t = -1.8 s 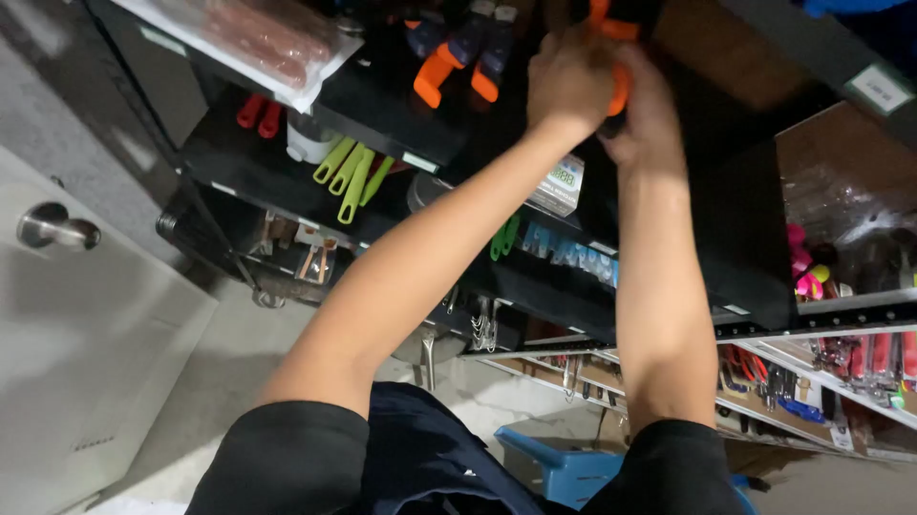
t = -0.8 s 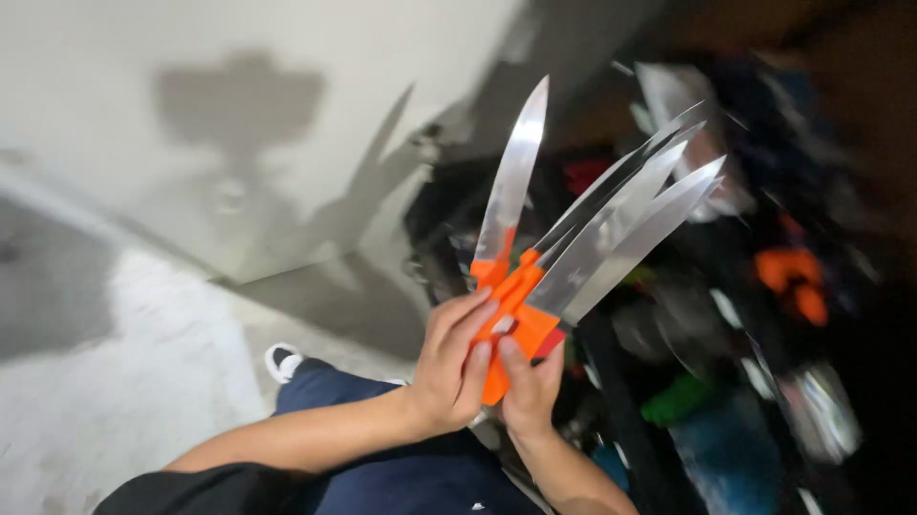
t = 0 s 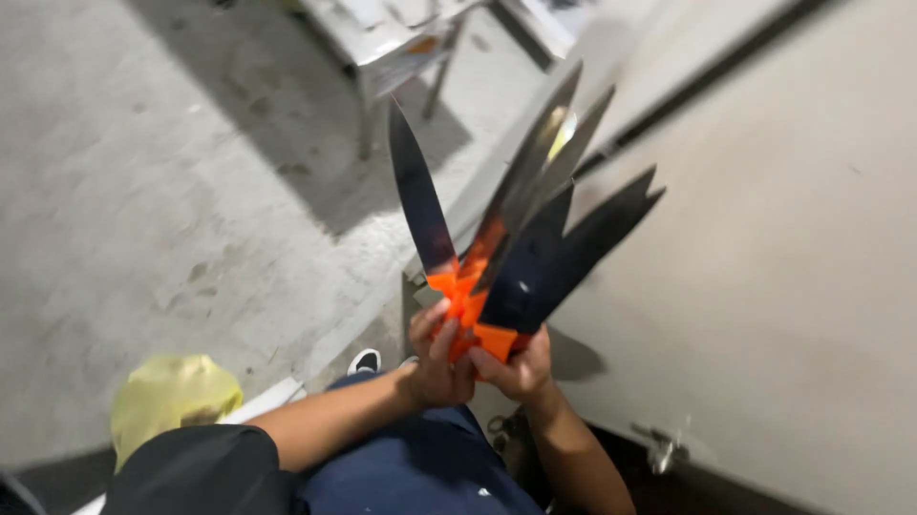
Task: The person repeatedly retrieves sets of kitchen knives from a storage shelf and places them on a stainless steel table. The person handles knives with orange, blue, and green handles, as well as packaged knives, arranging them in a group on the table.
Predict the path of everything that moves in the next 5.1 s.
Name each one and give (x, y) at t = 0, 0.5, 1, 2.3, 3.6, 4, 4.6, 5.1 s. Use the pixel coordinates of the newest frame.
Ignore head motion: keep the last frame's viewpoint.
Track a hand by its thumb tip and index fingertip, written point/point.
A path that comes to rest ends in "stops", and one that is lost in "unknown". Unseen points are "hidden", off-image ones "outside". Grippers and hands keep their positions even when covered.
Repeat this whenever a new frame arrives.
bunch of orange-handled knives: (494, 265) (333, 84) outside outside outside outside outside outside
left hand: (467, 351)/(450, 321) (360, 194)/(331, 164) outside outside outside outside outside outside
right hand: (477, 353)/(494, 303) (364, 185)/(366, 145) outside outside outside outside outside outside

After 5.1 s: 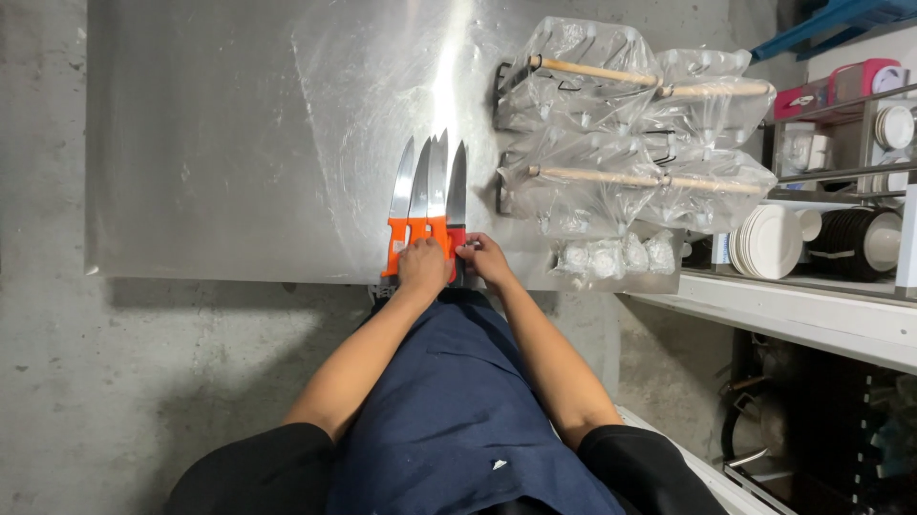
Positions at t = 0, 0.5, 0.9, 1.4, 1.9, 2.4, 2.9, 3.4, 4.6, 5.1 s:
bunch of orange-handled knives: (428, 213) (429, 213) (425, 211) (441, 216) (561, 292) hidden hidden hidden hidden hidden
left hand: (451, 262)/(429, 247) (420, 253)/(408, 241) (426, 265)/(384, 227) (411, 255)/(387, 229) (664, 357)/(653, 354) (779, 453)/(744, 441) (916, 463)/(891, 448) outside outside outside
right hand: (459, 247)/(461, 240) (457, 250)/(455, 238) (448, 250)/(463, 232) (511, 283)/(510, 280) (620, 432)/(613, 424) (604, 483)/(606, 480) (722, 473)/(717, 471) (821, 465)/(810, 457) outside outside

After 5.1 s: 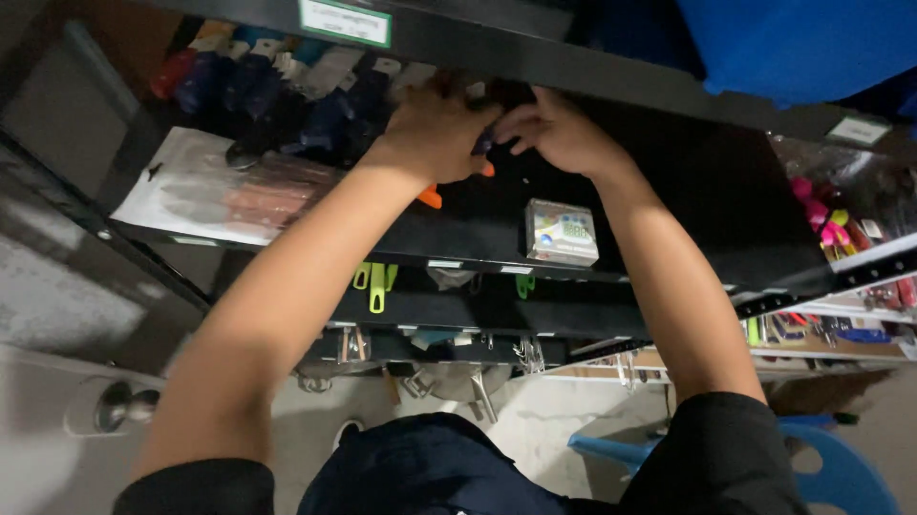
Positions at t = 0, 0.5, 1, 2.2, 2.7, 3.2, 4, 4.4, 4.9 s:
bunch of blue- and orange-handled knives: (484, 132) (460, 117) (444, 112) (468, 105) stops
left hand: (486, 169)/(502, 89) (447, 125)/(462, 82) (436, 144)/(459, 89) (463, 151)/(454, 124) (481, 169)/(446, 125) (472, 173)/(446, 157) (480, 212)/(454, 147) (464, 199)/(449, 151) (469, 198)/(458, 150)
right hand: (522, 127)/(518, 63) (474, 206)/(453, 149) (439, 225)/(421, 147) (462, 97)/(482, 110) (454, 107)/(475, 111) (459, 97)/(495, 119) (487, 133)/(500, 113) (479, 132)/(499, 110) (479, 107)/(502, 105)

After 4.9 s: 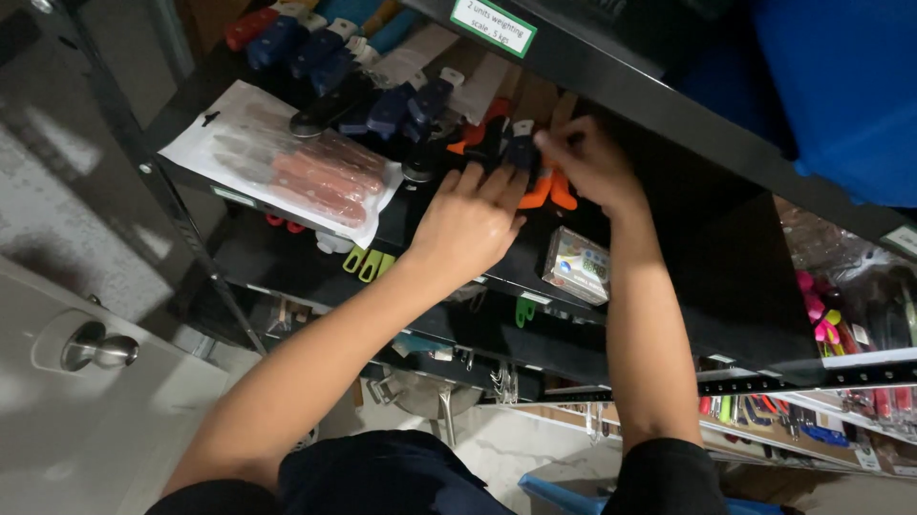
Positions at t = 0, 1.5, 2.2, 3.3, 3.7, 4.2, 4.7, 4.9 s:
bunch of blue- and orange-handled knives: (526, 137) (544, 135) (550, 131) (506, 349) outside outside hidden hidden
left hand: (515, 224)/(516, 175) (527, 188)/(523, 177) (555, 142)/(502, 114) (508, 423)/(448, 364) outside outside outside outside
right hand: (538, 140)/(557, 142) (546, 134)/(545, 153) (554, 135)/(553, 135) (501, 370)/(513, 313) outside outside unknown

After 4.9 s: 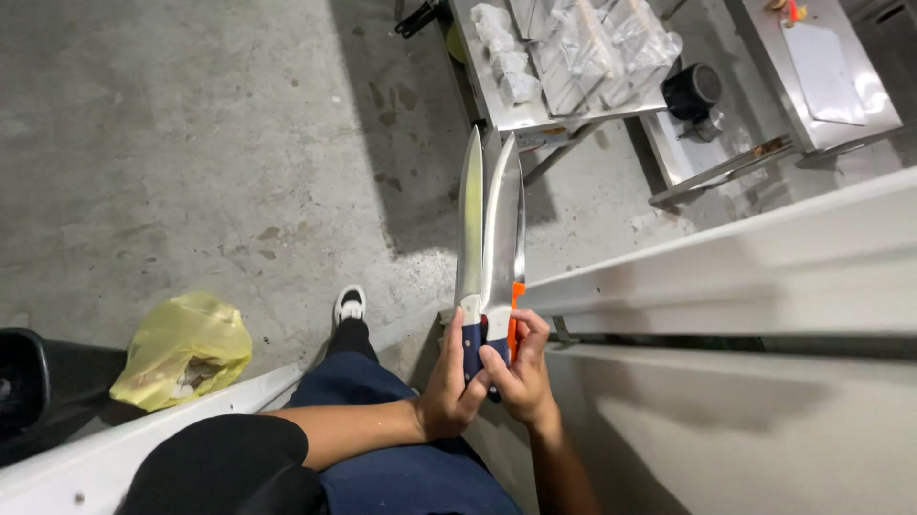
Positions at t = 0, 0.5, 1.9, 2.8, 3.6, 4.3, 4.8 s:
bunch of blue- and orange-handled knives: (491, 275) (375, 12) outside outside outside hidden hidden
left hand: (486, 374)/(458, 316) (368, 115)/(359, 84) outside outside outside (417, 12)/(413, 26) (471, 198)/(458, 188)
right hand: (486, 351)/(516, 310) (373, 110)/(401, 91) outside outside (336, 22)/(342, 35) (257, 120)/(262, 128) (288, 216)/(285, 211)

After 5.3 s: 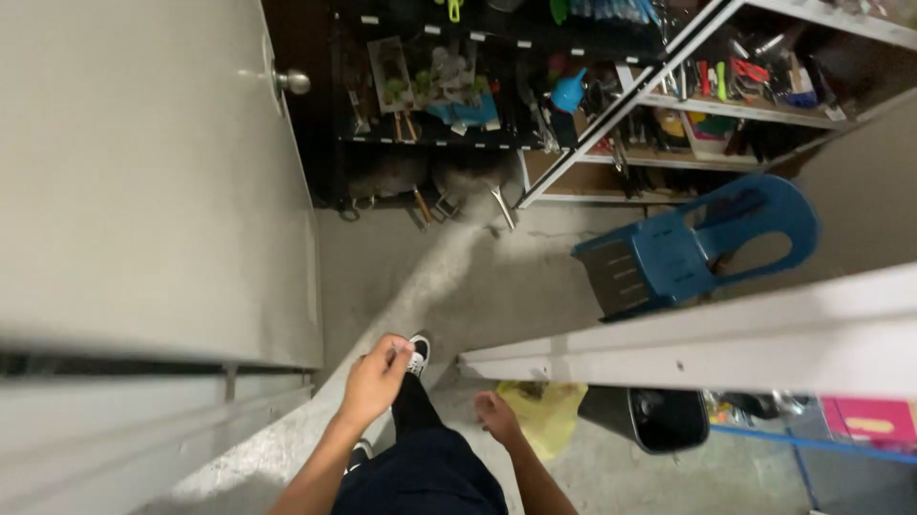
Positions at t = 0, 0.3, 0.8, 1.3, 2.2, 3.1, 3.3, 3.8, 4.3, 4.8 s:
left hand: (408, 342)/(402, 343) (448, 255)/(444, 255) (442, 53)/(438, 55) outside outside outside outside outside outside outside
right hand: (477, 396)/(477, 395) (478, 261)/(480, 268) outside outside outside outside outside outside outside outside

